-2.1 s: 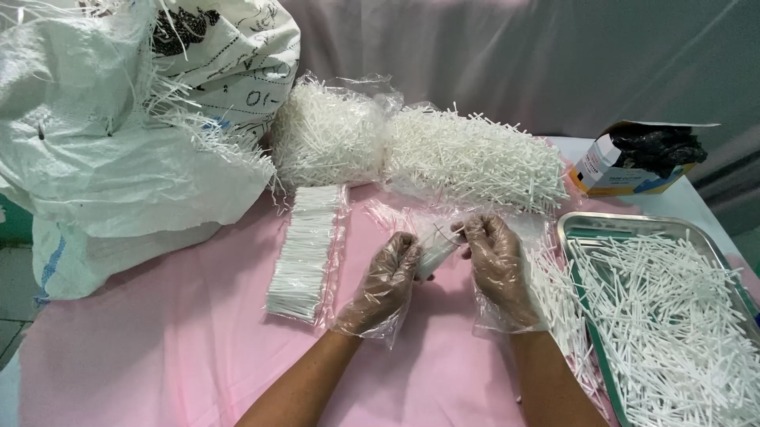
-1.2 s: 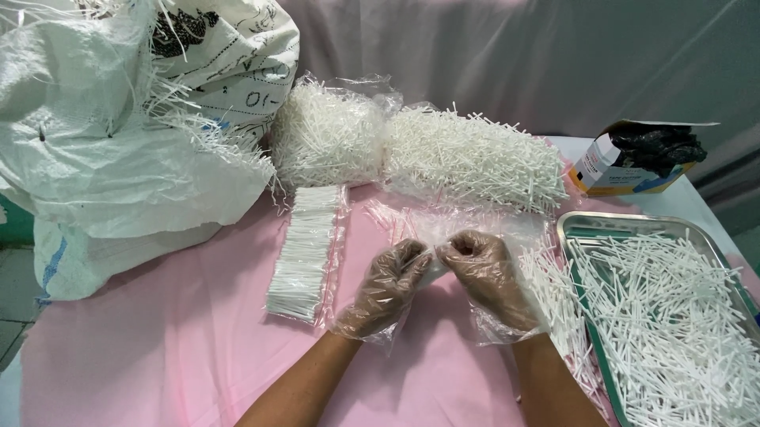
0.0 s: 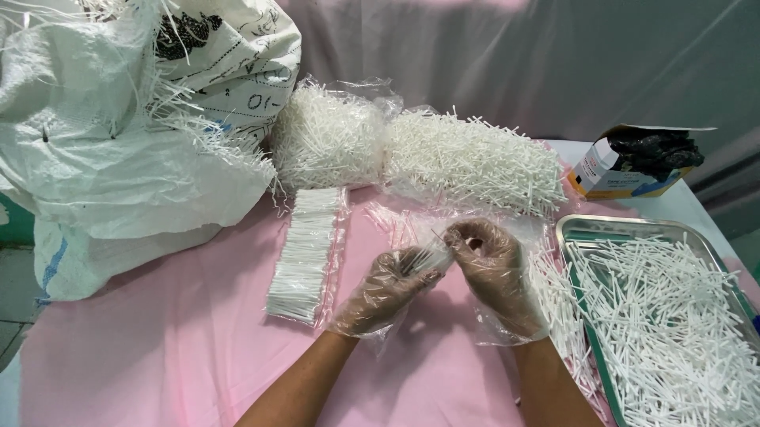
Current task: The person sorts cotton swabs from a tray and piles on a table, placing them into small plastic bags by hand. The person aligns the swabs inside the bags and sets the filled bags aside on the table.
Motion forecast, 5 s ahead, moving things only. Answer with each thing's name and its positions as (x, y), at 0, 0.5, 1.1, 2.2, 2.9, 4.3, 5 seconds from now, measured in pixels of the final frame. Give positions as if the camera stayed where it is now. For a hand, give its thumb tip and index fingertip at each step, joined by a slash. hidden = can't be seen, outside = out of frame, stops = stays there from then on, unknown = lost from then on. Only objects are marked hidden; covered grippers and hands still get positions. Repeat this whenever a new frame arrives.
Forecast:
left hand: (434, 259)/(427, 255) (432, 257)/(424, 251) (434, 265)/(424, 256) (435, 260)/(423, 249) (435, 265)/(422, 250) (429, 274)/(427, 260) (446, 266)/(444, 263)
right hand: (442, 232)/(449, 229) (432, 245)/(439, 237) (432, 253)/(438, 249) (428, 264)/(432, 236) (429, 239)/(450, 214) (437, 241)/(439, 227) (428, 250)/(430, 243)

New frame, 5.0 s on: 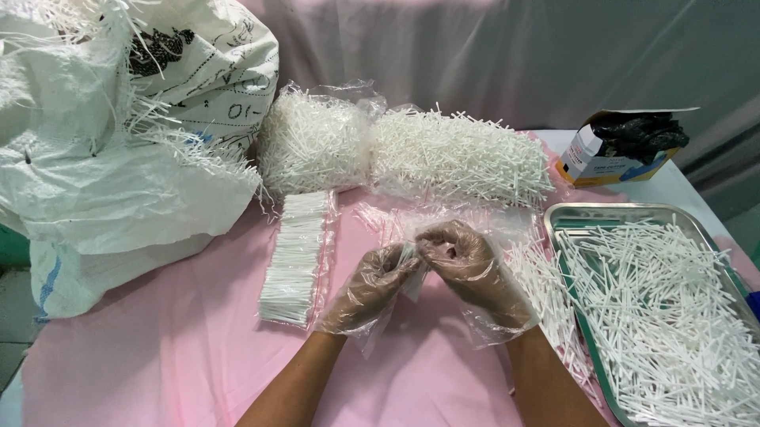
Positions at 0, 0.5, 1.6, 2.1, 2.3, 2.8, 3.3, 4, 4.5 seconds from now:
left hand: (429, 260)/(429, 257) (419, 269)/(421, 275) (398, 256)/(410, 250) (416, 268)/(408, 261) (418, 263)/(419, 257) (433, 254)/(426, 241) (412, 271)/(409, 260) (425, 262)/(425, 255) (422, 280)/(434, 276)
right hand: (411, 245)/(412, 238) (429, 243)/(422, 240) (429, 265)/(419, 257) (420, 252)/(421, 225) (429, 261)/(428, 251) (411, 252)/(415, 239) (412, 246)/(425, 240) (429, 234)/(434, 241) (424, 241)/(429, 250)

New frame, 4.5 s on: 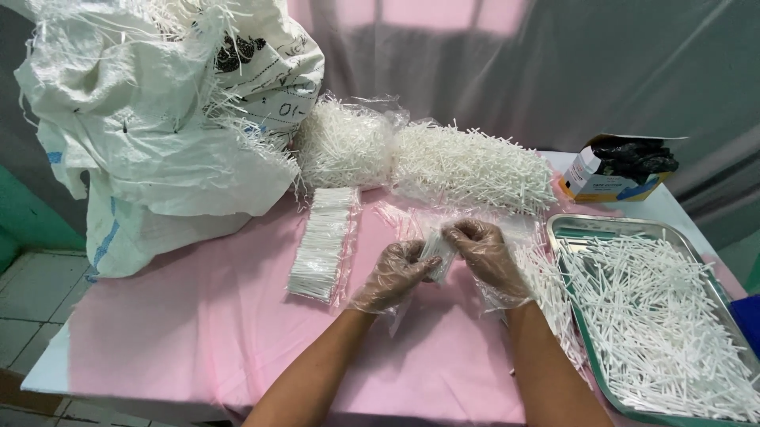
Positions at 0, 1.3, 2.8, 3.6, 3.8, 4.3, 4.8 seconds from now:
small clear bag of cotton swabs: (437, 251) (426, 234) (423, 239) (332, 199) (329, 194) (334, 204) (334, 204)
left hand: (434, 267)/(443, 267) (420, 241)/(415, 237) (414, 225)/(407, 222) (319, 179)/(318, 189) (302, 179)/(305, 191) (287, 207)/(300, 194) (282, 200)/(299, 187)
right hand: (440, 228)/(443, 236) (456, 231)/(459, 238) (440, 231)/(443, 235) (344, 197)/(347, 207) (346, 193)/(350, 201) (333, 199)/(336, 196) (360, 218)/(366, 188)

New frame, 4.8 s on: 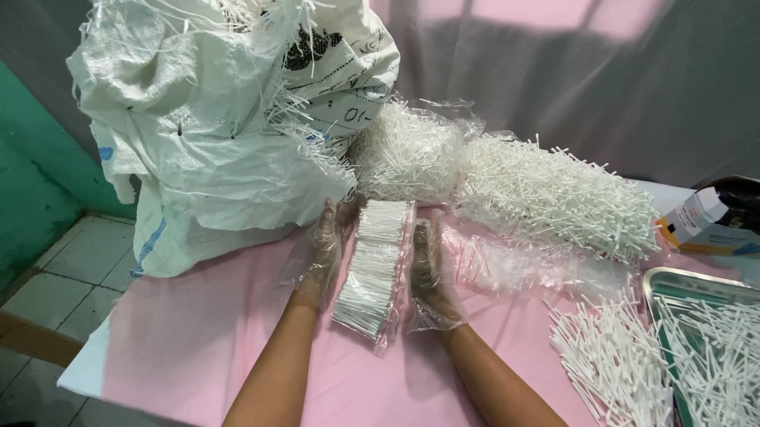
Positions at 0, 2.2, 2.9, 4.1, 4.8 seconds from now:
bunch of white cotton swabs: hidden hidden (701, 396) (529, 320) (527, 310)
left hand: (329, 211)/(348, 198) (513, 336)/(531, 342) (495, 339)/(509, 347) (474, 338)/(496, 339) (531, 298)/(542, 311)
right hand: (416, 250)/(426, 217) (624, 385)/(650, 392) (675, 408)/(686, 416) (555, 349)/(544, 347) (557, 364)/(552, 359)

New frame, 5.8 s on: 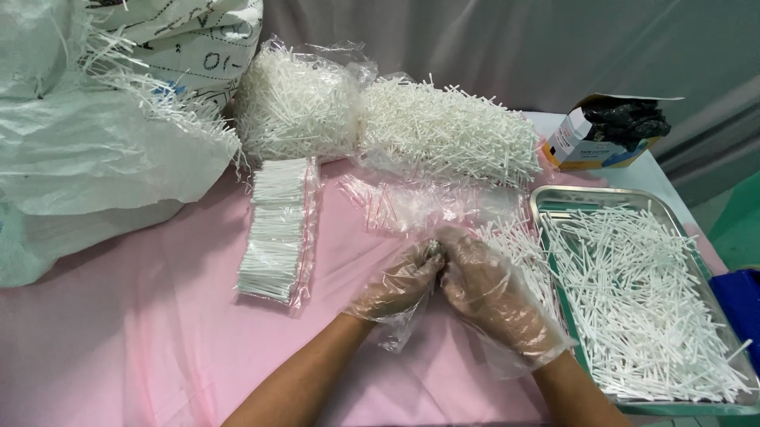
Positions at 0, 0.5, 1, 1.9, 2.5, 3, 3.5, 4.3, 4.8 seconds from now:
bunch of white cotton swabs: (433, 249) (421, 249) (408, 264) (414, 274) (427, 269) stops
few white cotton swabs: hidden hidden hidden hidden hidden hidden (565, 285) (454, 264) (463, 277)
left hand: (416, 262)/(417, 241) (393, 271)/(390, 250) (375, 271)/(394, 275) (383, 266)/(362, 257) (419, 248)/(411, 237) (388, 242)/(398, 246) (415, 247)/(411, 238) (460, 269)/(460, 263) (466, 285)/(461, 292)
right hand: (448, 267)/(446, 228) (458, 273)/(423, 272) (443, 292)/(421, 288) (426, 287)/(430, 288) (514, 285)/(537, 291) (555, 305)/(528, 278) (556, 290)/(561, 289) (450, 284)/(449, 276) (459, 298)/(450, 299)

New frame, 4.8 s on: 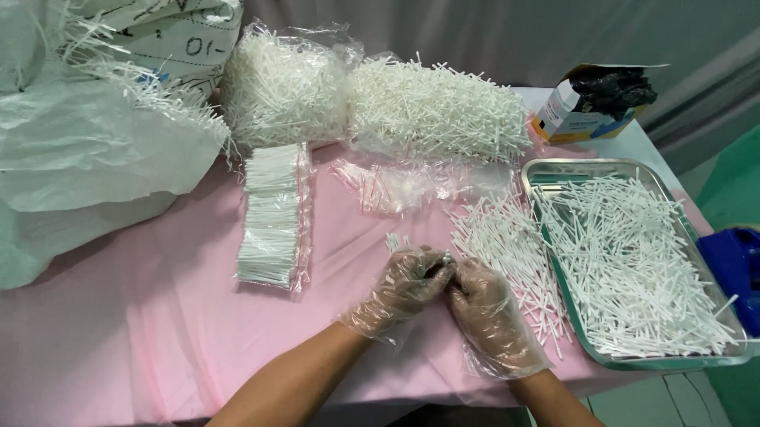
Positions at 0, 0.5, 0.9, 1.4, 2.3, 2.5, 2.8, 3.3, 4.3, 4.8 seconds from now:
bunch of white cotton swabs: (399, 244) (399, 244) (399, 244) (410, 253) (415, 262) (415, 262) (415, 262) (415, 262) (413, 255) (419, 254)
few white cotton swabs: (450, 261) (444, 251) (433, 244) hidden hidden hidden hidden hidden hidden hidden
left hand: (454, 269)/(450, 276) (414, 254)/(440, 270) (401, 242)/(431, 257) (407, 263)/(432, 272) (414, 247)/(422, 245) (409, 242)/(414, 238) (395, 236)/(399, 234) (412, 233)/(412, 221) (439, 274)/(421, 215) (436, 274)/(411, 237)
right hand: (447, 282)/(438, 284) (456, 276)/(449, 263) (431, 263)/(438, 288) (423, 261)/(433, 275) (499, 278)/(513, 294) (487, 273)/(508, 282) (498, 270)/(512, 277) (508, 271)/(513, 272) (428, 256)/(433, 268) (426, 264)/(436, 276)

